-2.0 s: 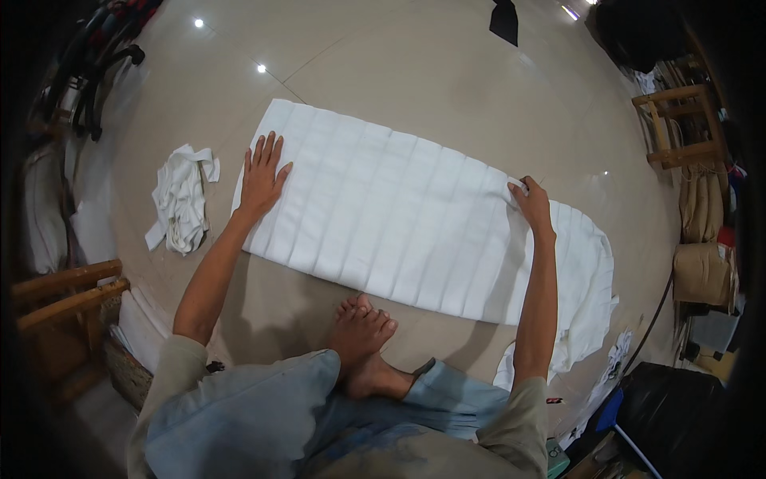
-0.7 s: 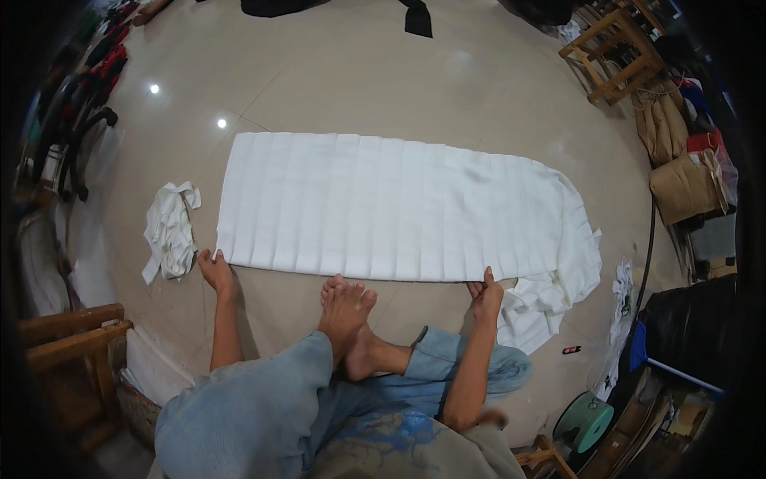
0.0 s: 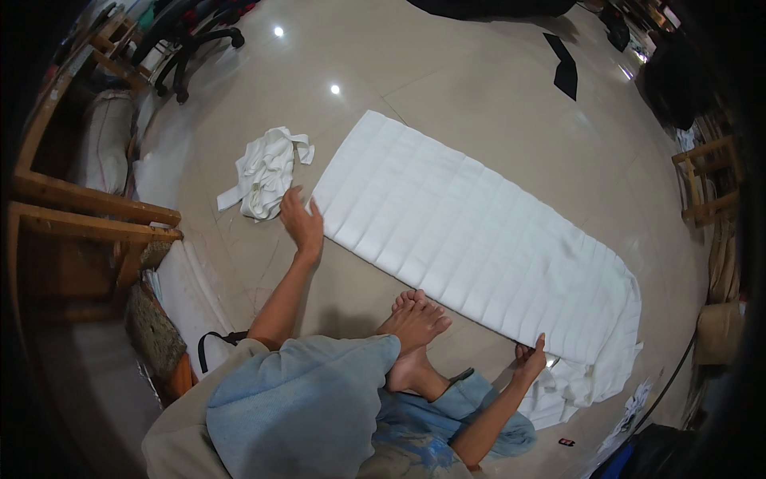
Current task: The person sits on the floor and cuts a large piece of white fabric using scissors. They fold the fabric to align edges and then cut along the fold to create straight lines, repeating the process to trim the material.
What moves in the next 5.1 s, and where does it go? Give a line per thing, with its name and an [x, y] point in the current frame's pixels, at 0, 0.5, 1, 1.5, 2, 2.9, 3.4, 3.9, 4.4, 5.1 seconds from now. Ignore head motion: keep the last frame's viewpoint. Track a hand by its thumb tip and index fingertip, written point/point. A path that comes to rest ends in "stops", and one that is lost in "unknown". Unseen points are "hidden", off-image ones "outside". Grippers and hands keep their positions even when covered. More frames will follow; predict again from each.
white pleated fabric: [473, 245] [479, 230] [492, 229] [498, 263] [511, 267] [508, 236] [507, 255] [508, 275] [495, 254] [489, 246]
red and black thread snips: [566, 442] [566, 442] [566, 442] [566, 442] [566, 442] [566, 442] [566, 442] [585, 453] [581, 328] [554, 293]
left hand: [312, 200]/[301, 187] [373, 167]/[367, 140] [384, 175]/[393, 150] [411, 260]/[438, 242] [360, 183]/[374, 176] [447, 252]/[467, 230] [492, 277]/[501, 260] [543, 281]/[541, 278] [533, 278]/[533, 273] [540, 273]/[536, 268]
right hand: [544, 333]/[533, 338] [534, 323]/[522, 329] [519, 318]/[507, 315] [547, 392]/[565, 384] [522, 369]/[545, 346] [524, 329]/[534, 315] [587, 392]/[592, 400] [586, 449]/[580, 454] [586, 319]/[568, 316] [540, 288]/[544, 298]

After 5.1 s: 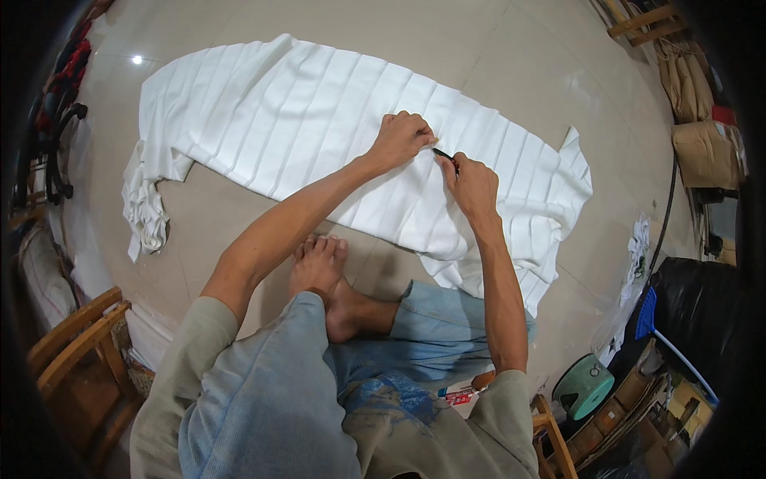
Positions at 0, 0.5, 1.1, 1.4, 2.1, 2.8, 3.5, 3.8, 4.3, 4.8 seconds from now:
white pleated fabric: [365, 141] [366, 147] [384, 151] [375, 134] [373, 117] [394, 5] [326, 130] [352, 132] [354, 153] [363, 163]
red and black thread snips: [449, 159] [572, 266] [578, 304] stops
left hand: [434, 142]/[428, 139] [288, 217]/[290, 208] [326, 245]/[326, 236] [318, 224]/[318, 216] [151, 67]/[156, 56] [109, 40]/[110, 30] [144, 163]/[140, 139] [236, 110]/[241, 82] [255, 118]/[251, 92] [239, 122]/[239, 97]
right hand: [441, 159]/[456, 168] [572, 264]/[567, 272] [485, 246]/[498, 229] [491, 253]/[501, 237] [581, 237]/[587, 226] [687, 158]/[693, 150] [523, 218]/[524, 210] [553, 161]/[563, 166] [562, 257]/[562, 263] [532, 211]/[537, 211]

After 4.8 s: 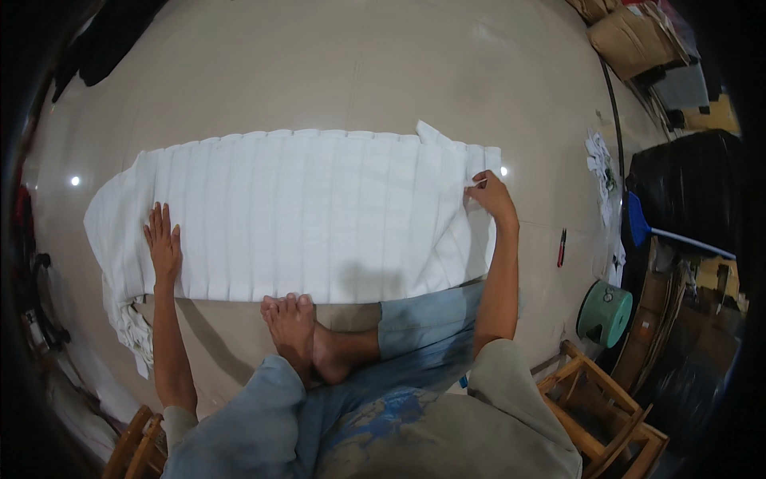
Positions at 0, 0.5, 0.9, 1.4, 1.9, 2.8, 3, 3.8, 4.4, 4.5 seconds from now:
white pleated fabric: [293, 216] [306, 216] [280, 217] [285, 198] [294, 193] [281, 174] [293, 185] [298, 177] [251, 192] [245, 192]
left hand: [175, 227]/[165, 205] [177, 225]/[167, 204] [200, 168]/[199, 144] [188, 157]/[183, 151] [170, 145]/[168, 144] [171, 164]/[156, 146] [225, 209]/[210, 183] [224, 216]/[209, 190] [184, 228]/[168, 208] [179, 231]/[163, 210]
right hand: [470, 186]/[477, 182] [513, 220]/[521, 226] [501, 163]/[509, 154] [518, 140]/[510, 152] [500, 133]/[498, 147] [463, 188]/[468, 185] [459, 186]/[466, 170] [482, 212]/[492, 204] [341, 198]/[368, 163] [332, 197]/[357, 161]

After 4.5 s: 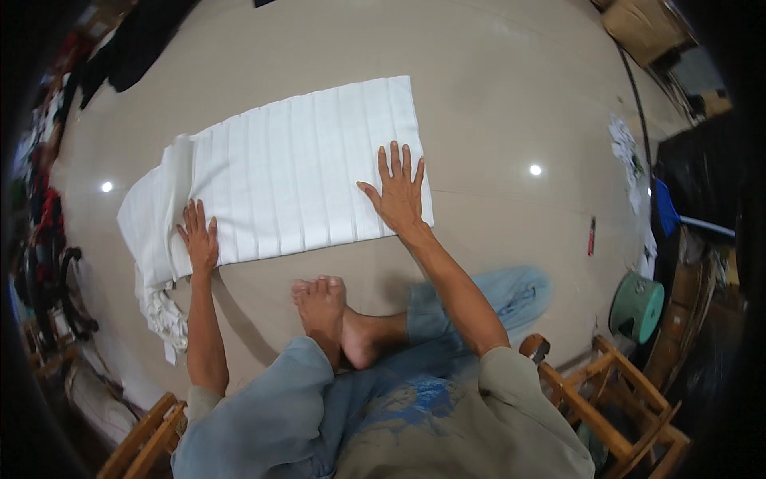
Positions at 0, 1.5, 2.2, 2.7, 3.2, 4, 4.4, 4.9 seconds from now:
white pleated fabric: [278, 177] [258, 218] [298, 193] [332, 156] [353, 145] [353, 151] [353, 152] [348, 159]
red and black thread snips: [591, 236] [515, 184] [447, 197] [470, 183] [447, 223] [436, 211] [436, 212] [413, 225]
left hand: [212, 219]/[197, 200] [361, 352]/[370, 326] [274, 276]/[301, 243] [424, 208]/[427, 194] [438, 198]/[432, 195] [439, 202]/[429, 193] stops
right hand: [362, 182]/[385, 147] [506, 198]/[514, 181] [422, 202]/[429, 200] [448, 188]/[459, 180] [448, 211]/[429, 222] [435, 202]/[421, 218] [434, 202]/[421, 218] [412, 214]/[399, 232]

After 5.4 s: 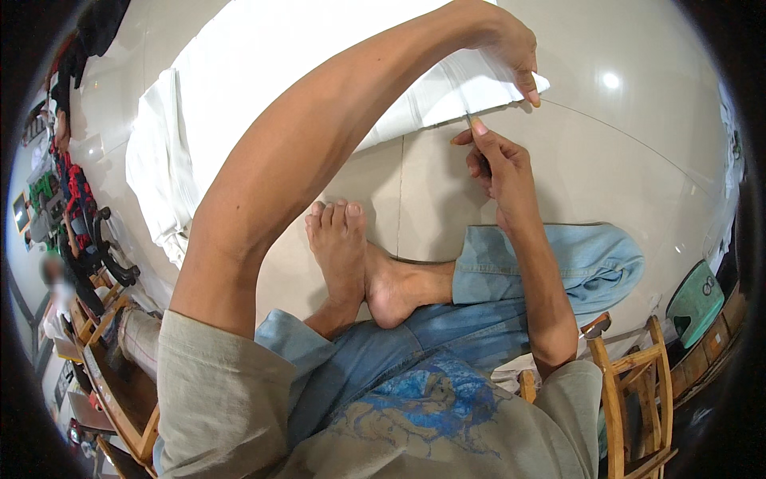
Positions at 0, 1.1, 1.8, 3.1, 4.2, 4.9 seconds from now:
white pleated fabric: [317, 54] [309, 51] [433, 82] [444, 78] [425, 88] [423, 91]
red and black thread snips: [478, 144] [533, 110] [593, 177] [542, 149] [513, 157] [509, 158]
left hand: [530, 107]/[517, 90] [522, 19]/[524, 0] [548, 107]/[558, 127] [540, 105]/[543, 107] [520, 111]/[523, 112] [519, 110]/[524, 113]
right hand: [478, 121]/[458, 148] [506, 93]/[514, 117] [616, 167]/[575, 154] [550, 130]/[524, 152] [522, 139]/[494, 161] [518, 142]/[495, 166]

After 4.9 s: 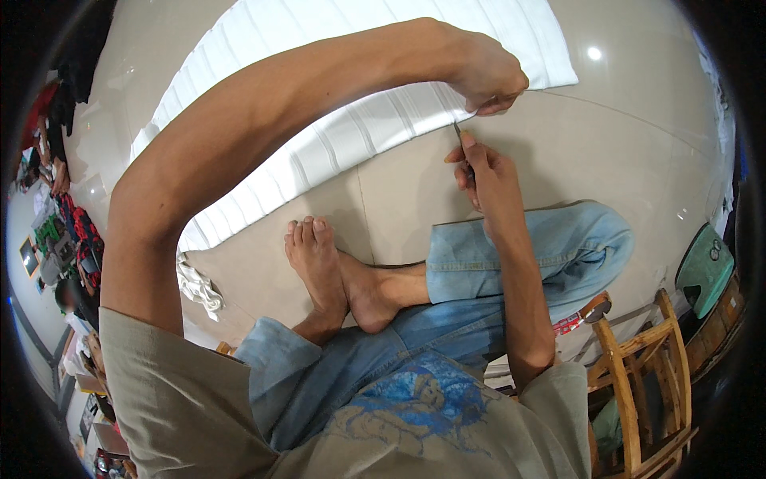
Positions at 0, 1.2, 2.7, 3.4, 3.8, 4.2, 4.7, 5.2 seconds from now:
white pleated fabric: [347, 110] [389, 101] [398, 84] [392, 94] [395, 86] [391, 87] [389, 90] [380, 67]
red and black thread snips: [464, 153] [546, 160] [525, 135] [495, 160] [491, 150] [488, 144] [488, 146] [528, 69]
left hand: [469, 103]/[474, 105] [506, 89]/[529, 109] [524, 91]/[523, 91] [485, 111]/[486, 113] [479, 109]/[483, 107] [478, 109]/[486, 106] [484, 108]/[489, 108] [364, 84]/[370, 42]
right hand: [469, 135]/[454, 163] [567, 134]/[526, 144] [528, 110]/[510, 146] [502, 137]/[476, 166] [496, 127]/[473, 156] [492, 127]/[475, 157] [494, 132]/[480, 163] [515, 64]/[530, 63]

